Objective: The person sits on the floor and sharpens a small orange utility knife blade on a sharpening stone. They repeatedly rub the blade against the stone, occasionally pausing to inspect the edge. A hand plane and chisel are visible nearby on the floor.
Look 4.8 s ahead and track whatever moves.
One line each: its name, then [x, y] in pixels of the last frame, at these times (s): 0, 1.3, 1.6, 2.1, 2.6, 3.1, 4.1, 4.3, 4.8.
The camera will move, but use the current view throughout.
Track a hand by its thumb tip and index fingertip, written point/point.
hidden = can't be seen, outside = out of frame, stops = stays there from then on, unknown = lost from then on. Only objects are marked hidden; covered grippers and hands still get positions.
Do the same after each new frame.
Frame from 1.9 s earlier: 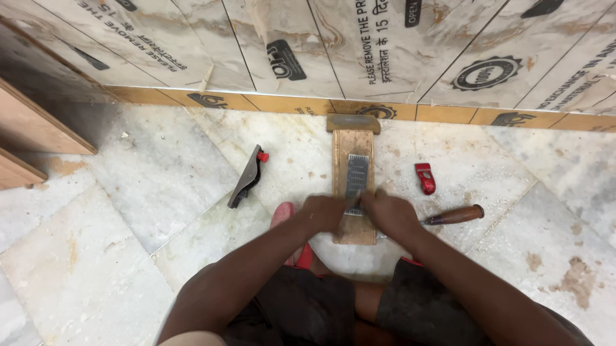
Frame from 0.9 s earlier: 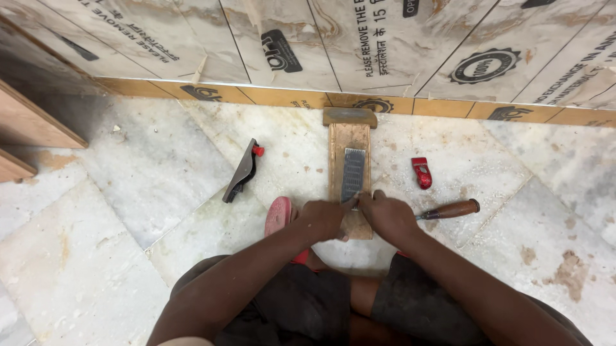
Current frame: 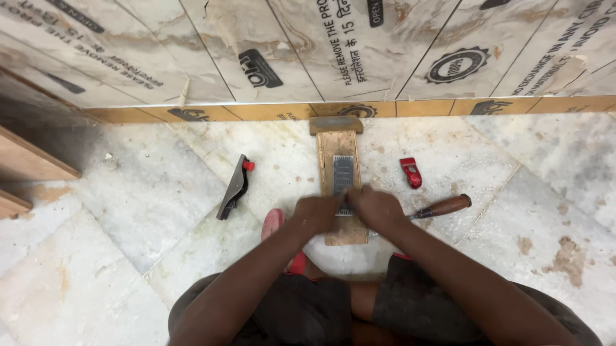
small orange blade: [348, 196] [357, 175] [357, 171] [379, 189] [356, 196] [349, 196] [353, 185] [354, 187] [351, 174]
left hand: [338, 225]/[344, 192] [344, 219]/[351, 182] [346, 210]/[353, 171] [345, 227]/[338, 207] [354, 244]/[351, 205] [350, 243]/[345, 212] [351, 217]/[343, 187] [352, 219]/[343, 188] [352, 207]/[343, 182]
right hand: [353, 199]/[354, 192] [358, 189]/[360, 183] [361, 178]/[363, 174] [374, 176]/[373, 182] [357, 206]/[349, 190] [375, 213]/[354, 198] [365, 198]/[355, 179] [368, 202]/[355, 183] [373, 195]/[357, 180]

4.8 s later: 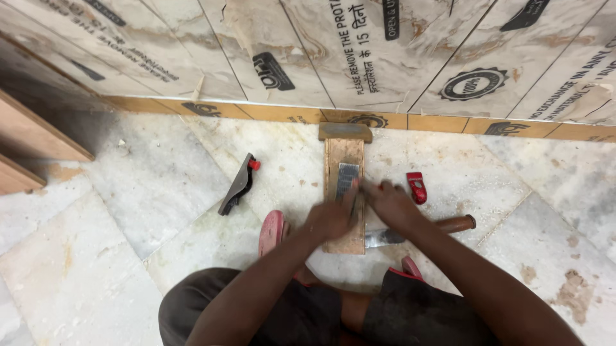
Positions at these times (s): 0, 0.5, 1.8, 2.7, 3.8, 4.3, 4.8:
small orange blade: [359, 184] [361, 180] [357, 213] [347, 190] [357, 208] stops
left hand: [356, 216]/[350, 190] [358, 213]/[354, 177] [345, 248]/[342, 206] [344, 230]/[341, 188] [360, 254]/[351, 210] [366, 259]/[353, 209] [367, 253]/[354, 203]
right hand: [380, 207]/[365, 190] [378, 202]/[367, 183] [369, 227]/[357, 207] [362, 207]/[353, 186] [368, 224]/[359, 203] [375, 225]/[362, 204] [376, 218]/[367, 202]

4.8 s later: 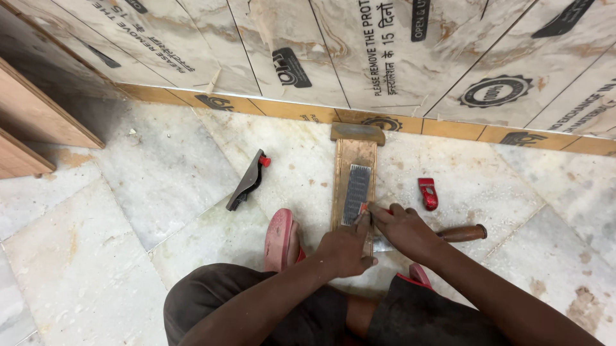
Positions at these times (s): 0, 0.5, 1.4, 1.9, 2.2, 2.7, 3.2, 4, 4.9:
small orange blade: [368, 209] [366, 211] [361, 205] [364, 206] [365, 172] [366, 168] [381, 214] [397, 224] [406, 225]
left hand: [374, 257]/[363, 206] [370, 261]/[359, 209] [364, 254]/[357, 203] [364, 254]/[357, 203] [372, 225]/[361, 178] [374, 220]/[361, 175] [358, 322]/[354, 261] outside/[363, 309] [380, 227]/[382, 210]
right hand: [383, 222]/[375, 206] [378, 227]/[367, 203] [375, 218]/[366, 195] [380, 222]/[368, 203] [377, 195]/[372, 178] [380, 191]/[372, 179] [387, 222]/[376, 206] [407, 230]/[393, 208] [414, 232]/[404, 206]

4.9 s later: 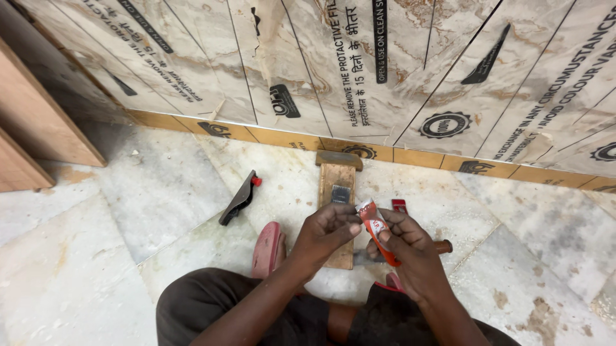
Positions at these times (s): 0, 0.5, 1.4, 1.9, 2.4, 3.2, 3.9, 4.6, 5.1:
small orange blade: [376, 230] [364, 243] [353, 250] [352, 250] [357, 221] [344, 226] [347, 200] [343, 227] [339, 231]
left hand: [354, 230]/[356, 217] [356, 222]/[357, 219] [349, 217]/[346, 230] [353, 220]/[347, 232] [341, 216]/[346, 218] [337, 258]/[340, 222] [335, 234]/[343, 201] [325, 258]/[341, 221] [322, 261]/[337, 227]
right hand: [383, 235]/[375, 215] [365, 249]/[357, 242] [353, 258]/[353, 255] [353, 260]/[356, 255] [356, 234]/[362, 214] [348, 231]/[346, 221] [347, 202]/[348, 198] [343, 227]/[349, 224] [343, 232]/[347, 226]

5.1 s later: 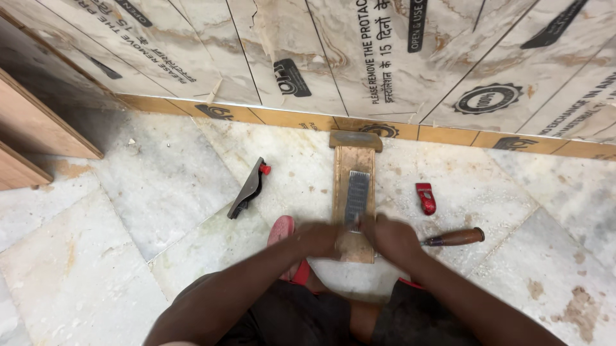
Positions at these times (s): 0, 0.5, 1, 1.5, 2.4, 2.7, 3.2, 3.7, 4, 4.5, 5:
small orange blade: [360, 222] [361, 223] [364, 218] [366, 212] [369, 186] [368, 199] [371, 192] [368, 187] [364, 208] [366, 199] [382, 233]
left hand: [342, 255]/[357, 217] [346, 257]/[360, 216] [346, 249]/[361, 210] [349, 248]/[362, 208] [355, 229]/[363, 189] [352, 239]/[362, 198] [356, 236]/[366, 191] [352, 226]/[362, 186] [352, 245]/[361, 199] [352, 245]/[363, 196] [348, 266]/[348, 231]
right hand: [365, 225]/[368, 216] [370, 227]/[370, 217] [368, 222]/[369, 211] [369, 216]/[370, 208] [370, 201]/[371, 195] [371, 209]/[372, 202] [375, 205]/[374, 196] [372, 199]/[372, 191] [371, 211]/[371, 202] [369, 209]/[370, 204] [378, 224]/[380, 234]

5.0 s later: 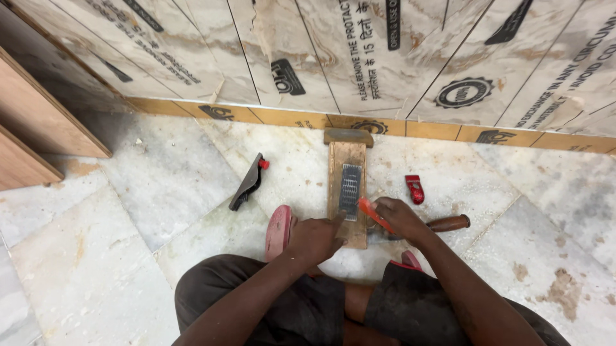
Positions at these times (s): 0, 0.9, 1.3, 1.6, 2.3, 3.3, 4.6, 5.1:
small orange blade: [375, 215] [366, 207] [367, 187] [366, 192] [369, 185] [368, 171] [368, 195] [367, 191]
left hand: [343, 243]/[342, 211] [347, 244]/[350, 207] [352, 225]/[354, 190] [346, 234]/[354, 192] [351, 221]/[351, 186] [360, 210]/[357, 178] [355, 235]/[358, 196] [359, 232]/[357, 194]
right hand: [372, 206]/[374, 217] [380, 223]/[359, 199] [365, 201]/[356, 181] [380, 211]/[358, 190] [386, 200]/[358, 177] [382, 190]/[360, 169] [383, 210]/[362, 188] [384, 209]/[363, 183]

